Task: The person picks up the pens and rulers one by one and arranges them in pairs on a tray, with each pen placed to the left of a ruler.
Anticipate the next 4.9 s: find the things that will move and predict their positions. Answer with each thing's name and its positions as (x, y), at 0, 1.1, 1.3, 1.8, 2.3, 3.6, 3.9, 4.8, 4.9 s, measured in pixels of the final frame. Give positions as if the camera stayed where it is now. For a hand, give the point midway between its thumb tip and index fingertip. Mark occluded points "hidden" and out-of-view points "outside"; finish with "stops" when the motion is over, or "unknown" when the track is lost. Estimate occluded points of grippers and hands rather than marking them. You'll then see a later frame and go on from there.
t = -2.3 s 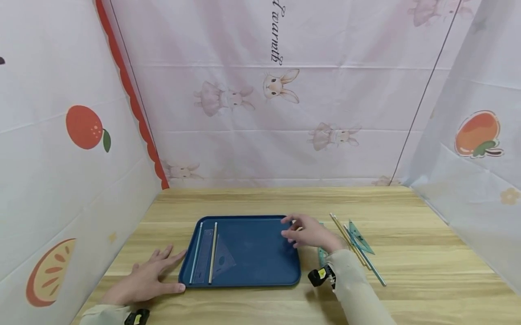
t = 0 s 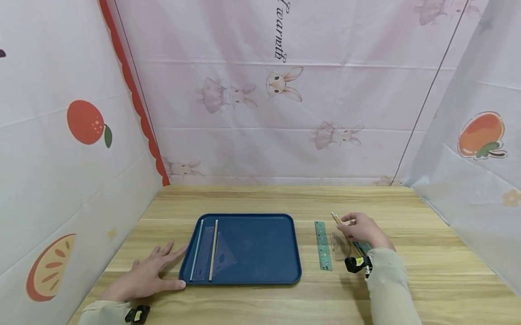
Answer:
yellow wooden pencil: (346, 236) (344, 236) (343, 235) (339, 235) (338, 231) (330, 231) (326, 232) (312, 233) (310, 233)
right hand: (336, 222) (335, 226) (335, 227) (335, 231) (333, 228) (325, 218) (321, 219) (306, 219) (304, 219)

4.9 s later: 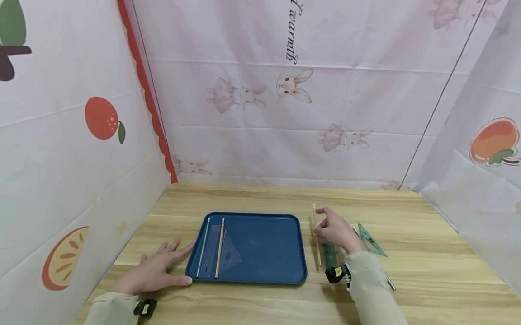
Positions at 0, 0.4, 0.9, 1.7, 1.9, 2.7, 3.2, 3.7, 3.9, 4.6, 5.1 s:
yellow wooden pencil: (317, 235) (307, 235) (299, 236) (280, 238) (275, 239) (253, 246) (246, 249) stops
right hand: (311, 220) (303, 221) (294, 221) (274, 223) (268, 225) (247, 230) (240, 232) stops

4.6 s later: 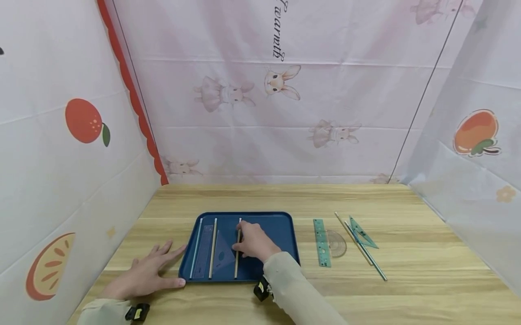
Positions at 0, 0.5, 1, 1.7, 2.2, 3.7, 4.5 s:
right hand: (231, 237) (234, 235) (246, 231) (268, 224) (279, 223) (310, 225) (313, 226)

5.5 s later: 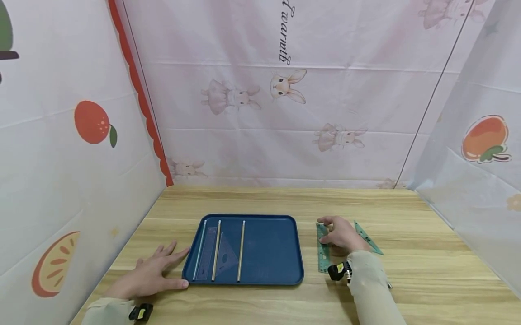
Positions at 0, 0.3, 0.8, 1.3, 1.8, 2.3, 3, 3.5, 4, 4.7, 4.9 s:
teal straight ruler: (323, 247) (322, 248) (322, 247) (325, 245) (326, 245) (323, 243) (317, 242) (311, 241) (303, 240) (286, 243) (281, 243)
right hand: (315, 231) (314, 231) (313, 227) (317, 225) (317, 225) (315, 224) (311, 222) (305, 220) (297, 219) (281, 220) (277, 221)

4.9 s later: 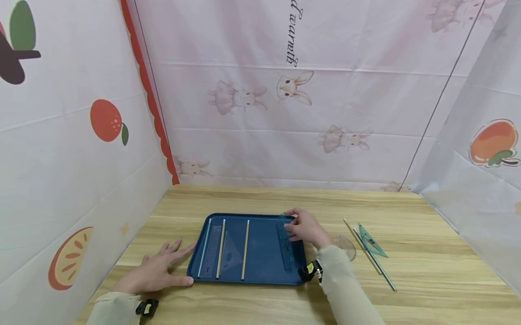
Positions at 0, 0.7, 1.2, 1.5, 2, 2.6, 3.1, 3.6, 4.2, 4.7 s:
teal straight ruler: (286, 243) (270, 246) (261, 248) (257, 248) (254, 249) stops
right hand: (281, 221) (265, 224) (258, 226) (255, 227) (252, 227) (252, 229) (252, 231) (255, 232) (263, 229) (274, 227)

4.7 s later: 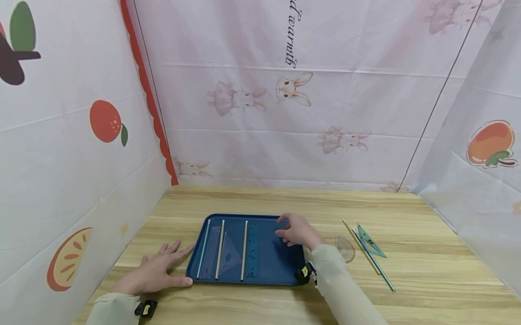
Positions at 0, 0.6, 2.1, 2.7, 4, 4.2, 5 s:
right hand: (273, 228) (284, 226) (315, 224) (324, 223) (345, 224) (346, 226) (344, 233)

